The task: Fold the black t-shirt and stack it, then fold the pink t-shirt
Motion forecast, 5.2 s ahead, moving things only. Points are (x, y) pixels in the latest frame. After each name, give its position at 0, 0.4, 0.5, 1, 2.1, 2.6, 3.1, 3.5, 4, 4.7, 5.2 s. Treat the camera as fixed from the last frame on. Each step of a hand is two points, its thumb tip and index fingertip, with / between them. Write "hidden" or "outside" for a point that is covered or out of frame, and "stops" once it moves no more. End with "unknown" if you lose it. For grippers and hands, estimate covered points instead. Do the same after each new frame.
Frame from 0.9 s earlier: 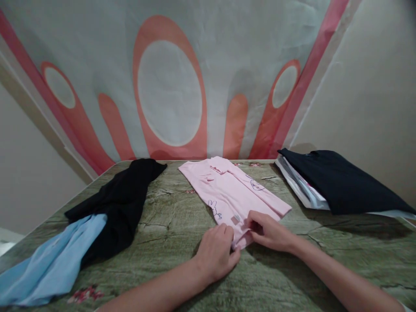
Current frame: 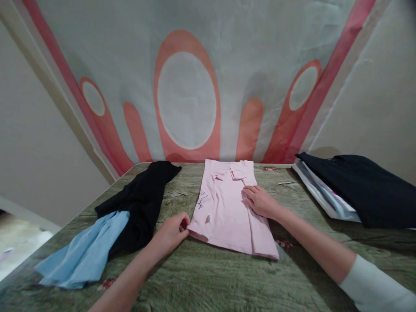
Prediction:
pink t-shirt: (230, 201) (245, 215) (244, 216) (248, 217) (247, 219) (246, 218) (249, 211) stops
left hand: (186, 231)/(188, 229) (189, 222)/(194, 219) (189, 221)/(195, 217) (191, 221)/(193, 220) (188, 224)/(193, 221) (187, 224)/(192, 220) (190, 224)/(195, 218) (189, 224)/(194, 222) (189, 225)/(194, 221) (204, 231)/(203, 221) (202, 224)/(204, 219)
right hand: (245, 199)/(242, 194) (257, 214)/(264, 214) (253, 205)/(255, 207) (222, 199)/(221, 199) (227, 203)/(225, 202) (229, 204)/(228, 204) (221, 220)/(210, 218) (214, 228)/(212, 230) (213, 223)/(212, 224) (212, 219)/(209, 220) (207, 219)/(207, 220)

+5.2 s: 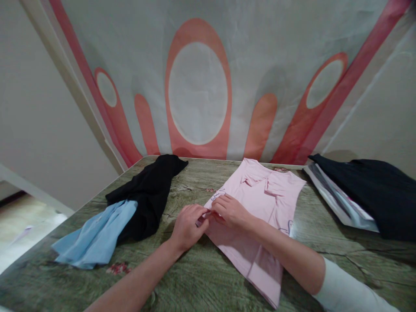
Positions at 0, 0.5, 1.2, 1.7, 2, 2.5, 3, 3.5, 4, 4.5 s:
pink t-shirt: (255, 210) (252, 214) (259, 214) (236, 209) (243, 206) (243, 208) (242, 209) (241, 208) (241, 206) (245, 209)
left hand: (208, 219)/(210, 214) (212, 222)/(212, 217) (209, 221)/(211, 221) (183, 222)/(187, 214) (182, 223)/(186, 215) (186, 227)/(189, 219) (185, 218)/(187, 211) (185, 219)/(187, 211) (185, 218)/(186, 212) (177, 222)/(182, 214)
right hand: (212, 214)/(213, 215) (263, 181)/(259, 176) (255, 159)/(254, 160) unknown

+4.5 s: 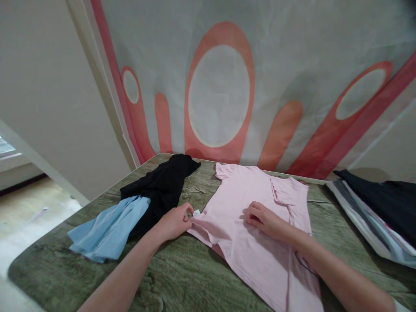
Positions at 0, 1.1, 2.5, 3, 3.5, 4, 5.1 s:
pink t-shirt: (263, 221) (279, 212) (274, 208) (274, 205) (274, 208) (272, 207) (265, 204)
left hand: (189, 224)/(194, 217) (232, 251)/(237, 237) (231, 209)/(229, 208) (224, 213)/(222, 199) (224, 218)/(224, 204) (225, 220)/(225, 213) (220, 196)/(222, 189)
right hand: (249, 220)/(251, 224) (280, 197)/(276, 192) (248, 207)/(250, 211) (250, 207)/(252, 210) (253, 204)/(256, 207) (259, 203)/(260, 205) (231, 219)/(222, 209)

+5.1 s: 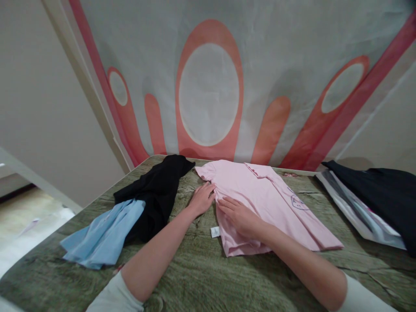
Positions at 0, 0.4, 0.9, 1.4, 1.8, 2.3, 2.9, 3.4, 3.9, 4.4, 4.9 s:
pink t-shirt: (256, 199) (256, 199) (256, 199) (256, 199) (256, 199) (256, 199) (256, 199) (252, 199) (250, 200) (244, 201) (244, 201)
left hand: (215, 195)/(217, 187) (215, 195)/(217, 187) (214, 193)/(216, 184) (220, 207)/(222, 199) (221, 217)/(222, 203) (219, 218)/(221, 203) (218, 218)/(222, 204) (218, 238)/(224, 242) (214, 243)/(218, 249) (216, 227)/(215, 207) (215, 218)/(212, 200)
right hand: (226, 216)/(217, 207) (225, 223)/(216, 217) (224, 245)/(218, 238) (238, 224)/(228, 222) (280, 219)/(270, 211) (271, 219)/(264, 213) (278, 222)/(274, 218) (295, 235)/(286, 230) (268, 240)/(264, 230) (229, 202)/(225, 199) (220, 197)/(216, 192)

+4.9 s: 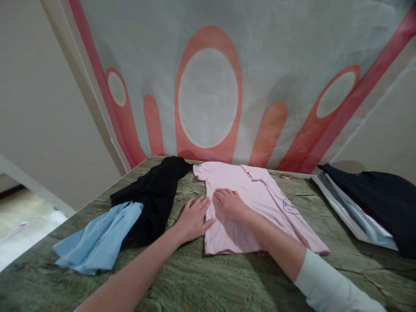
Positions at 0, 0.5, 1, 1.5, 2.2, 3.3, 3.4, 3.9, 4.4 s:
left hand: (214, 220)/(212, 202) (213, 222)/(213, 204) (208, 221)/(210, 203) (196, 216)/(198, 199) (222, 203)/(218, 189) (221, 203)/(217, 189) unknown
right hand: (219, 200)/(215, 194) (249, 195)/(244, 191) (252, 199)/(245, 193) (260, 205)/(255, 202) unknown

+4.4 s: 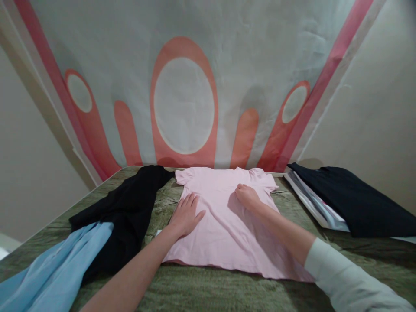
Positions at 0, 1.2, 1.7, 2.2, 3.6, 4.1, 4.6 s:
right hand: (238, 193)/(237, 195) (264, 187)/(265, 187) (264, 184)/(264, 184) unknown

